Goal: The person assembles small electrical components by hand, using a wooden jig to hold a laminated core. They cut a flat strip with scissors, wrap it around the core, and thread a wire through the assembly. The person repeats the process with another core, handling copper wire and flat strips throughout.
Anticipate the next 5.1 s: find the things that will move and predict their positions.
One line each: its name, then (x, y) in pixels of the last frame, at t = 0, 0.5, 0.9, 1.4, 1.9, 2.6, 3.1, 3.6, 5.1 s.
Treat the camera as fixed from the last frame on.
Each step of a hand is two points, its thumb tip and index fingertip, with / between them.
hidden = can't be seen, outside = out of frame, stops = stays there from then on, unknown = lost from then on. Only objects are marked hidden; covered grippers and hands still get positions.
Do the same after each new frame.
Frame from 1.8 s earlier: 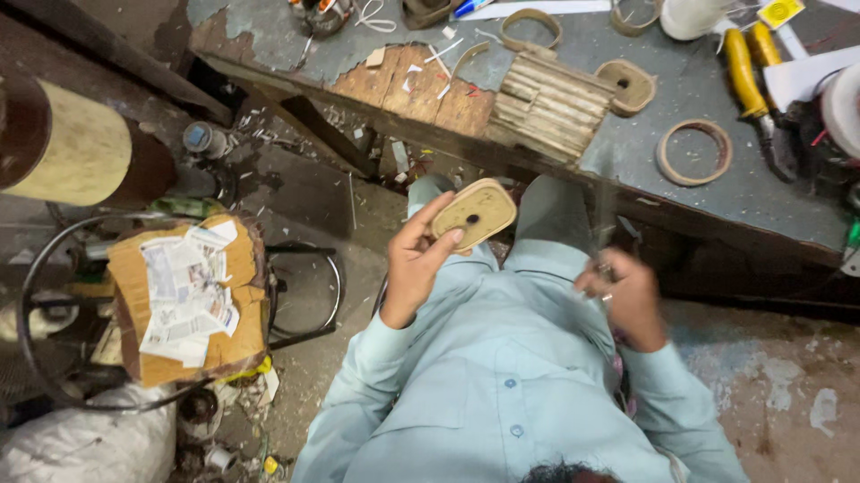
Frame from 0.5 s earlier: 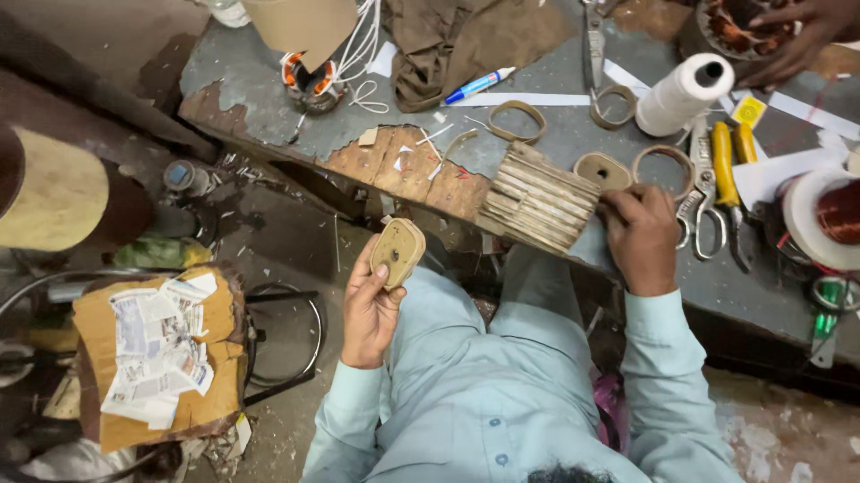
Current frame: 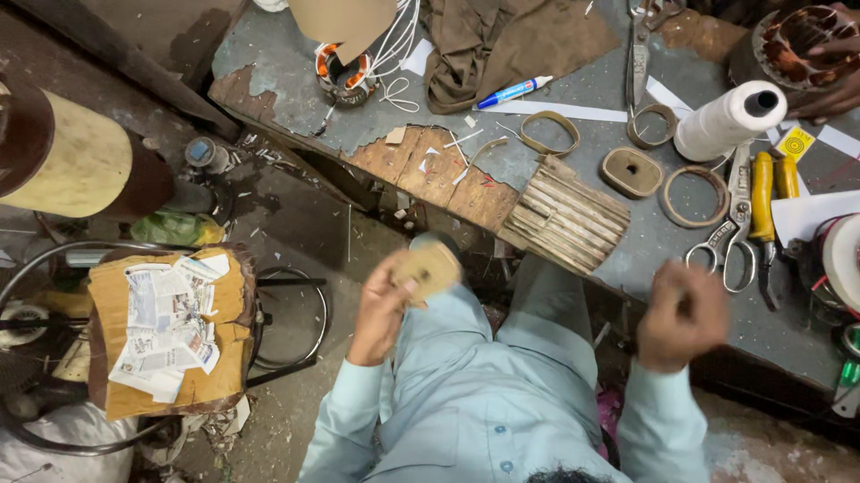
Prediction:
tan oval core wrapped with a strip: (427, 271) (530, 320) (570, 335) (742, 314) (743, 306) (735, 321) stops
thin bent copper wire: hidden hidden hidden hidden hidden (658, 334) (574, 339) (562, 340) (558, 342)
left hand: (412, 282)/(413, 254) (505, 323)/(515, 294) (540, 332)/(549, 303) (677, 293)/(701, 276) (695, 271)/(701, 263) (656, 321)/(661, 311) (533, 335)/(546, 337) (513, 335)/(524, 341) (503, 338)/(517, 342)
right hand: (662, 270)/(663, 264) (555, 335)/(561, 316) (579, 343)/(588, 339) (725, 321)/(742, 310) (737, 306)/(745, 300) (697, 367)/(680, 349) (613, 367)/(597, 367) (609, 368)/(593, 365) (604, 363)/(591, 361)

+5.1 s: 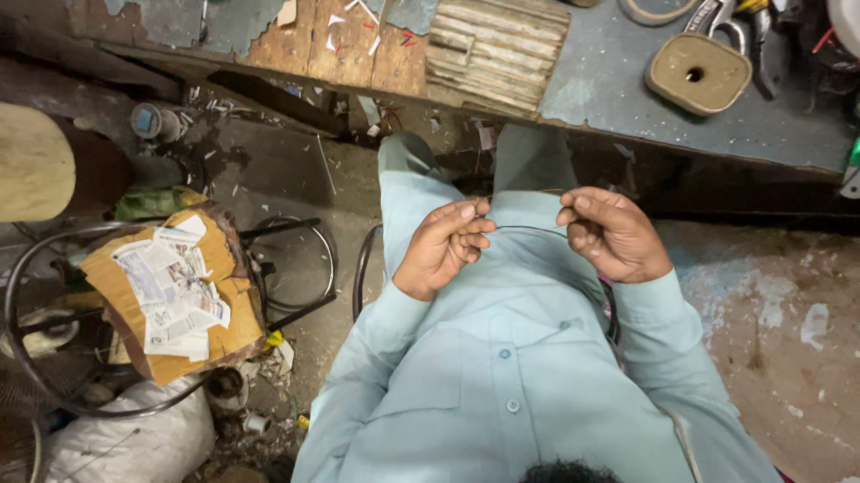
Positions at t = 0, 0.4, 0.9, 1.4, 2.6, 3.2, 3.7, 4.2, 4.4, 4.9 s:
thin bent copper wire: (528, 192) (529, 180) (536, 181) (520, 197) (541, 226) (525, 208) (520, 207) (570, 187) (604, 177) (615, 171)
left hand: (467, 206)/(485, 206) (483, 195)/(485, 169) (500, 191)/(500, 177) (464, 205)/(478, 217) (525, 245)/(530, 231) (477, 230)/(482, 218) (448, 216)/(468, 224) (384, 114)/(394, 121) (423, 34)/(420, 27) (424, 19)/(439, 31)
right hand: (583, 198)/(569, 201) (584, 192)/(569, 193) (575, 193)/(562, 194) (575, 198)/(562, 207) (570, 212)/(555, 213) (577, 211)/(563, 212) (578, 218)/(561, 223) (619, 215)/(607, 209) (650, 210)/(639, 207) (658, 205)/(649, 201)

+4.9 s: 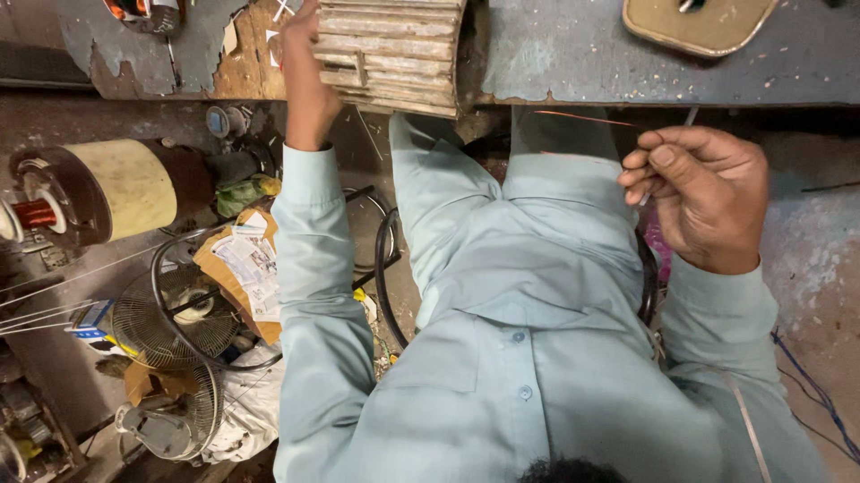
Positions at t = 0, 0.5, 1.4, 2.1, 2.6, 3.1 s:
ribbed metal motor housing: (398, 48) (393, 59) (431, 51) (420, 59) (411, 67) (408, 75)
thin bent copper wire: (591, 118) (572, 115) (550, 111) (538, 74) (513, 57) (497, 58)
left hand: (314, 21)/(341, 21) (318, 68)/(324, 43) (315, 38)/(307, 39) unknown
right hand: (662, 148)/(648, 146) (643, 139)/(631, 136) (644, 104)/(631, 103) (592, 93)/(580, 94) (546, 77)/(535, 68) (511, 77)/(513, 60)

